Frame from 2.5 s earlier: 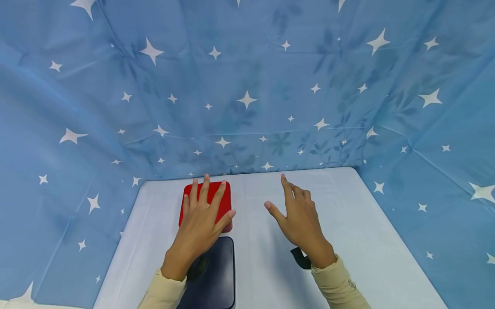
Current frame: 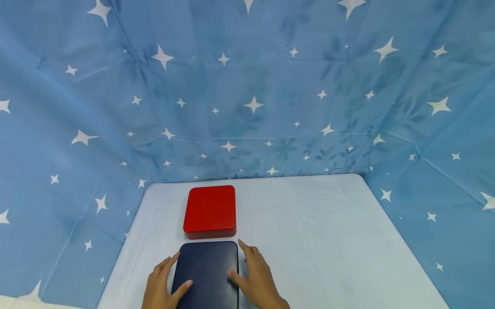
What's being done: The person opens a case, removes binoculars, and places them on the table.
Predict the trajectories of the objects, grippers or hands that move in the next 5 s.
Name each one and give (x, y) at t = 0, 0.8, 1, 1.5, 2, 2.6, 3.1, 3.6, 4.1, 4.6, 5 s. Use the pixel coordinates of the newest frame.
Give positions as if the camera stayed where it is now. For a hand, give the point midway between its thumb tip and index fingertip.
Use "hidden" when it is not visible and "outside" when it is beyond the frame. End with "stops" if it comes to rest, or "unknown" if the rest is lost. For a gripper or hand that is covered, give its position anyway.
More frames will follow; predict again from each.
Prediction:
dark navy tin lid: (206, 278) (205, 277) (205, 277) (205, 276) (214, 273) (231, 270) (247, 270) (261, 270) (272, 273) (281, 274) (286, 275)
left hand: (187, 272) (187, 284) (187, 284) (186, 282) (194, 277) (211, 272) (226, 272) (241, 273) (253, 275) (263, 275) (270, 277)
right hand: (237, 256) (233, 269) (233, 269) (234, 268) (243, 266) (259, 264) (275, 265) (290, 266) (301, 269) (309, 271) (313, 273)

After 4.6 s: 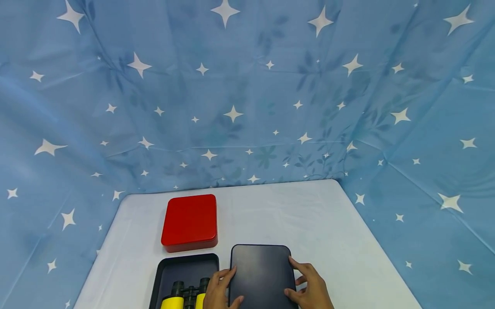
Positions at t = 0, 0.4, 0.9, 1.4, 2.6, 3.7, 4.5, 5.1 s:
left hand: (244, 284) (251, 286) (257, 287) (257, 288) (260, 291) (229, 273) (199, 273) (193, 277)
right hand: (290, 276) (294, 279) (296, 281) (296, 284) (294, 279) (250, 262) (222, 260) (208, 268)

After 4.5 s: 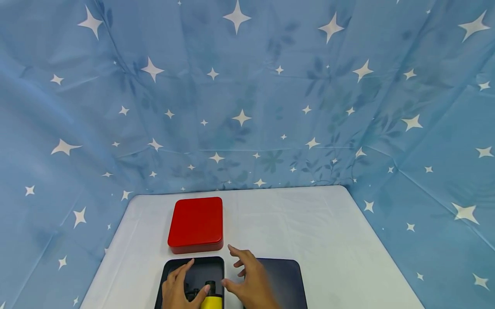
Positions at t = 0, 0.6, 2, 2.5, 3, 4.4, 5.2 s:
yellow and black binoculars: (196, 304) (196, 304) (196, 304) (194, 302) (195, 296) stops
left hand: (205, 275) (198, 280) outside unknown
right hand: (227, 263) (214, 271) (206, 284) (203, 291) stops

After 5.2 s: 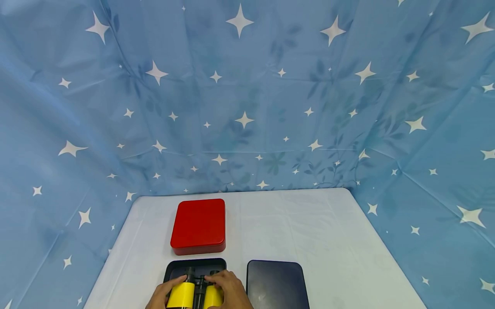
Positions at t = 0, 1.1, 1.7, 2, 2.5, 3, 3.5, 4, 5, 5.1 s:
yellow and black binoculars: (198, 295) (190, 288) (210, 282) (224, 278) (245, 276) (262, 277) (275, 278) (288, 280) (306, 281) (308, 282)
left hand: (193, 301) (177, 292) (199, 279) (213, 273) (233, 271) (251, 271) (264, 272) (277, 275) (294, 282) (296, 282)
right hand: (206, 294) (209, 284) (229, 275) (242, 273) (264, 272) (281, 273) (295, 274) (308, 275) (328, 279) (330, 279)

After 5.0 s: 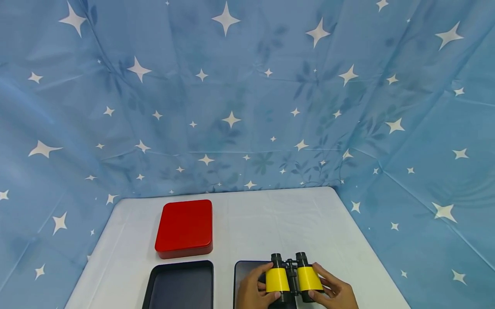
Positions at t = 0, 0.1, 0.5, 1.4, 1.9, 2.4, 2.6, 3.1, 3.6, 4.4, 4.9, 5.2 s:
yellow and black binoculars: (293, 280) (295, 280) (304, 280) (320, 284) stops
left hand: (281, 281) (283, 281) (293, 282) (311, 283) (316, 285) (317, 284) (316, 284) (314, 283) (309, 273) (289, 263) (265, 254) (255, 251)
right hand: (315, 277) (316, 276) (325, 277) (342, 282) (347, 286) (347, 287) (346, 286) (345, 281) (334, 273) (304, 265) (284, 262) (273, 257)

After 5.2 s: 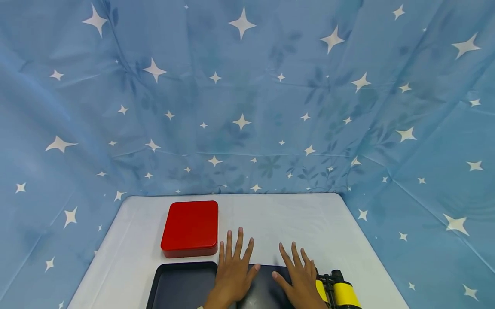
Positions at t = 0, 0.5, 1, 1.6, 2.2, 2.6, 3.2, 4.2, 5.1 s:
left hand: (261, 254) (251, 250) (239, 243) (222, 235) (201, 231) (189, 228) (179, 225) stops
right hand: (279, 262) (264, 254) (252, 244) (237, 238) (227, 233) (219, 230) (209, 226) stops

